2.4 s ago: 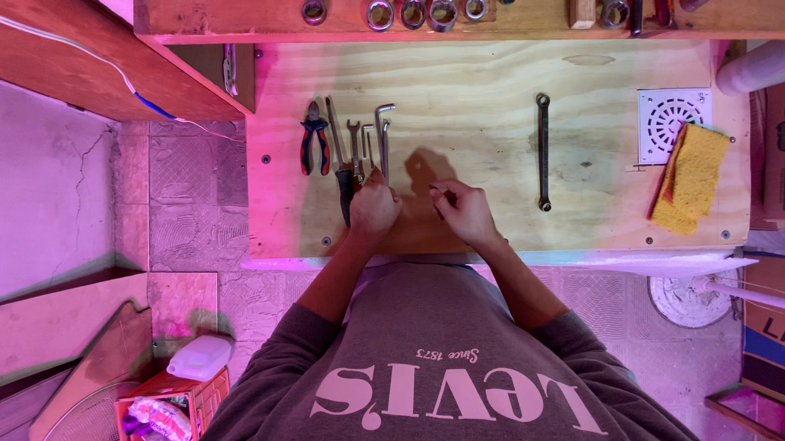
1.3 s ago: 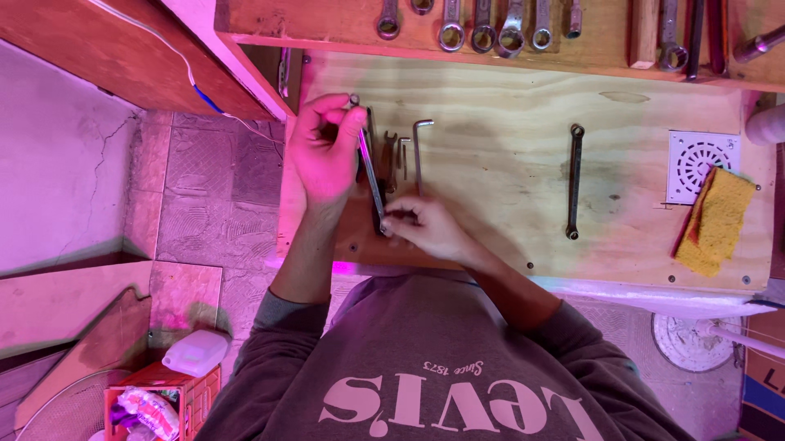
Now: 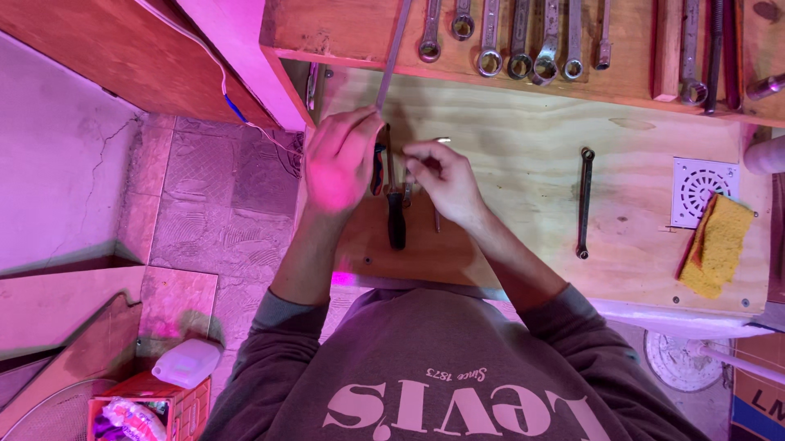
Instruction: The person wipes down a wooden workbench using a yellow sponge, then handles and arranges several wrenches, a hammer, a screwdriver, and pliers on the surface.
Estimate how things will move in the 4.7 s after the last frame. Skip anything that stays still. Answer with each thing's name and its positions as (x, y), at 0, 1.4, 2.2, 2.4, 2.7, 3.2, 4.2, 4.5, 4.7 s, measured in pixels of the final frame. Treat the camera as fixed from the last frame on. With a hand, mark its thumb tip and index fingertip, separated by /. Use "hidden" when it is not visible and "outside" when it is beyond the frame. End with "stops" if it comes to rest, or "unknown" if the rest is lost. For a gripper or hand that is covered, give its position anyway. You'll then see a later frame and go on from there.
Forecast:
thin silver offset ring wrench: (392, 55) (407, 23) (403, 21) (402, 18) (402, 20) outside stops
large silver Allen key: (437, 216) (437, 216) (437, 216) (437, 216) (437, 216) (499, 159) outside outside outside
left hand: (377, 121)/(381, 117) (411, 81)/(399, 67) (412, 67)/(395, 64) (415, 59)/(396, 65) (411, 63)/(399, 59) (439, 199)/(432, 197) (562, 181)/(572, 165) (601, 159)/(606, 148) (608, 152)/(610, 141)
right hand: (410, 163)/(405, 148) (459, 227)/(455, 223) (458, 226)/(455, 222) (460, 226)/(457, 221) (459, 225)/(457, 222) (422, 203)/(436, 200) (536, 238)/(525, 238) (596, 222)/(606, 207) (609, 217)/(622, 204)

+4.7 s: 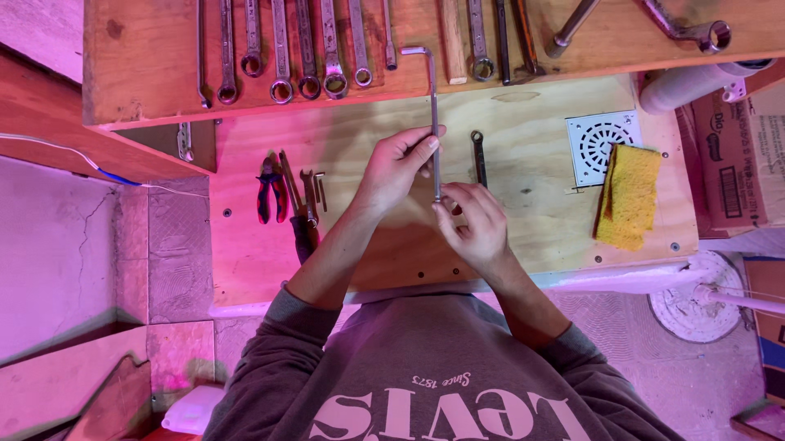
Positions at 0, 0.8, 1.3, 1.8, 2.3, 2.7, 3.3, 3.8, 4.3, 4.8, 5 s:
large silver Allen key: (434, 123) (434, 83) (433, 42) (434, 22) (431, 8) (438, 29) stops
black-handled screwdriver: (297, 211) (297, 211) (297, 211) (297, 211) (297, 211) (297, 211) (297, 211) (288, 215) (295, 218) (161, 64) (156, 34)
left hand: (433, 139)/(439, 127) (438, 114)/(444, 111) (429, 103)/(438, 101) (442, 98)/(446, 95) (434, 95)/(439, 75) (431, 120)/(434, 92) (346, 230)/(324, 208) (302, 246)/(291, 236) (314, 276)/(296, 245) (184, 126)/(145, 113) (173, 87)/(136, 76)
right hand: (434, 202)/(439, 187) (441, 166)/(436, 158) (440, 121)/(437, 115) (448, 103)/(442, 92) (444, 125)/(440, 84) (436, 141)/(434, 105) (391, 234)/(388, 219) (353, 253)/(350, 241) (281, 256)/(273, 228) (334, 249)/(338, 239) (349, 252)/(353, 243)

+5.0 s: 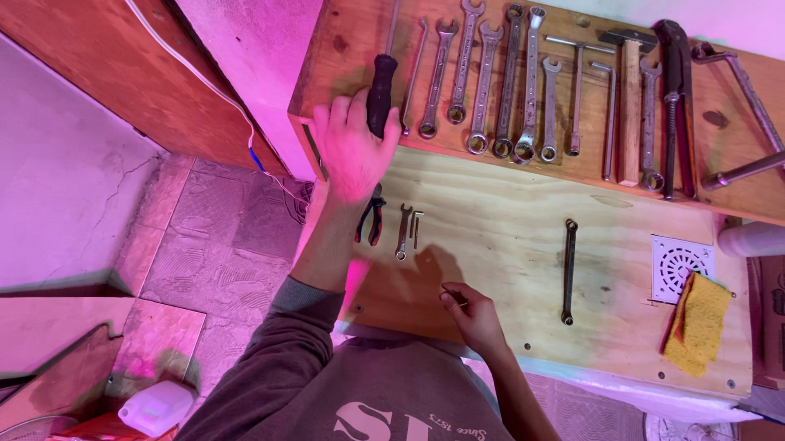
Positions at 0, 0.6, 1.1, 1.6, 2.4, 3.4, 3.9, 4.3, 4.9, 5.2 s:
dark double ring wrench: (569, 272) (569, 272) (569, 272) (570, 257) (501, 283) (585, 300) (724, 232) (782, 206) outside outside
left hand: (394, 109)/(371, 91) (398, 102)/(373, 78) (405, 105)/(367, 84) (466, 293)/(465, 284) (529, 321)/(548, 289) (716, 340)/(726, 326) (680, 356)/(686, 352) (663, 350)/(663, 347) (661, 344)/(661, 342) (656, 342)/(655, 341)
right hand: (443, 296)/(443, 287) (445, 295)/(444, 285) (470, 284)/(471, 273) (563, 271)/(582, 265) (553, 319)/(555, 312) (604, 349)/(587, 346) (717, 302)/(697, 300) (762, 275)/(755, 269) outside/(777, 228) (753, 243)/outside

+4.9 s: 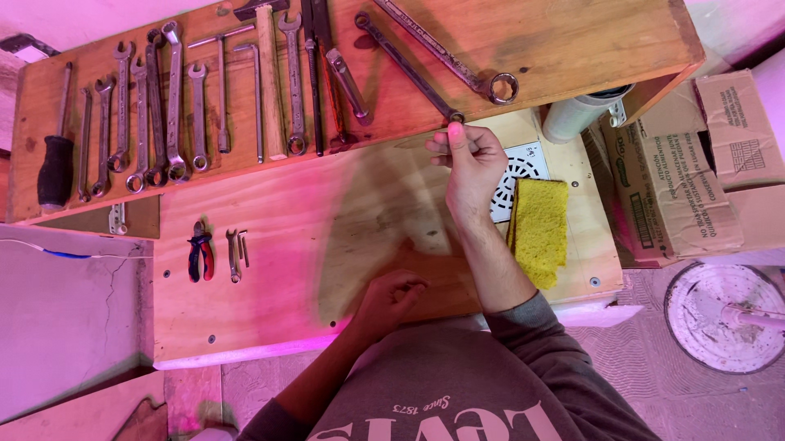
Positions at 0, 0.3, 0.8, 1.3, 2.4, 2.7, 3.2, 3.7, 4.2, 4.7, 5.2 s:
small silver combination wrench: (233, 255) (233, 255) (233, 255) (233, 255) (225, 248) (258, 279) (277, 282) (283, 284) (341, 242) (401, 141) (390, 90)
left hand: (422, 285)/(428, 283) (423, 284)/(427, 282) (422, 286)/(427, 283) (373, 280)/(376, 272) (236, 275)/(232, 269) (266, 295)/(266, 288) (288, 310)/(291, 292) (280, 275)/(289, 270) (352, 292)/(353, 277) (369, 300)/(371, 281) (377, 301)/(374, 284)
right hand: (456, 125)/(452, 132) (438, 157)/(470, 134) (416, 160)/(461, 120) (383, 216)/(388, 194) (277, 304)/(281, 295) (254, 289)/(263, 275) (267, 296)/(263, 289) (299, 304)/(299, 296) (373, 268)/(369, 266) (434, 181)/(428, 180) (422, 156)/(442, 142)

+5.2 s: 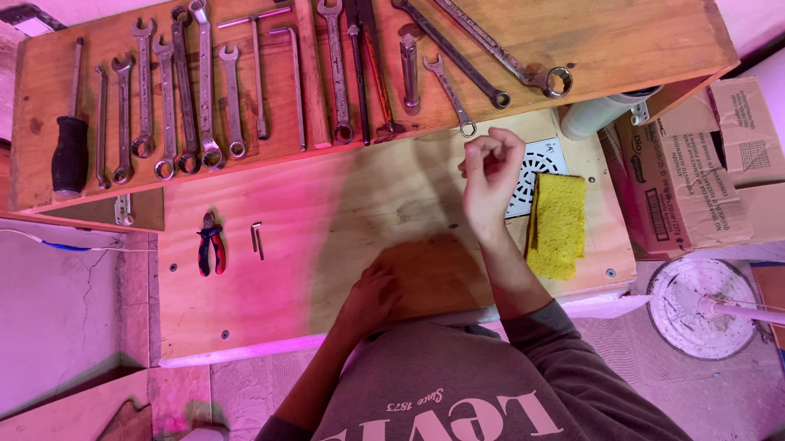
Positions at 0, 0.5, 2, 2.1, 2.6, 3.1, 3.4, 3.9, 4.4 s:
tiny short Allen key: (254, 238) (254, 238) (254, 238) (254, 238) hidden hidden hidden (273, 245) (240, 265)
small Allen key: (260, 243) (260, 243) (260, 243) (260, 243) (268, 239) (276, 235) (276, 234) (282, 250) (275, 259)
left hand: (403, 292)/(398, 275) (403, 292)/(399, 278) (331, 264)/(327, 253) (308, 259)/(302, 249) (262, 251)/(255, 249) (273, 245)/(264, 243) (274, 247)/(260, 237) (285, 255)/(286, 251) (271, 272)/(271, 271)
right hand: (472, 145)/(492, 132) (443, 159)/(480, 123) (395, 220)/(394, 216) (375, 248)/(377, 250) (342, 278)/(347, 285) (304, 292)/(310, 292) (288, 298)/(293, 294) (274, 284)/(277, 280) (238, 296)/(237, 255)

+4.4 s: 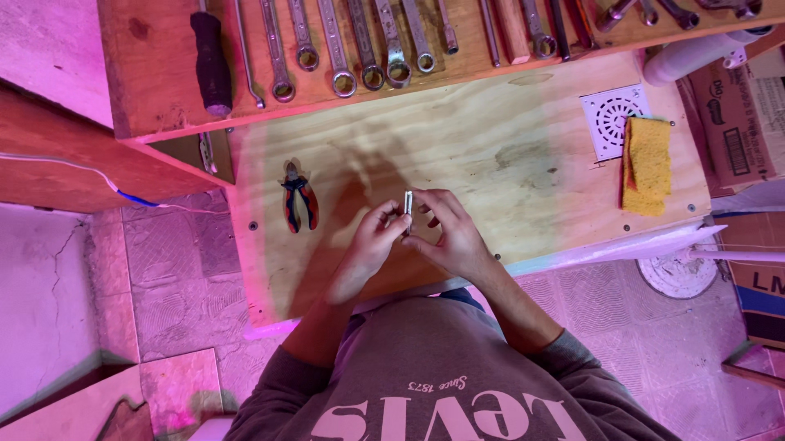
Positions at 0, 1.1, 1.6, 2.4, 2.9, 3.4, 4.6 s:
tiny short Allen key: (406, 203) hidden hidden outside stops
small Allen key: (410, 203) (396, 230) (396, 229) (395, 226) (397, 223) hidden hidden
left hand: (408, 217)/(407, 216) (399, 236)/(398, 234) (397, 236)/(397, 235) (396, 235)/(399, 231) (400, 234)/(398, 228) (403, 242)/(400, 232) (396, 235)/(397, 239)
right hand: (403, 237)/(414, 190) (477, 56)/outside (475, 43)/outside (413, 116)/(414, 20) (398, 238)/(395, 216) (401, 238)/(394, 216) (469, 43)/outside

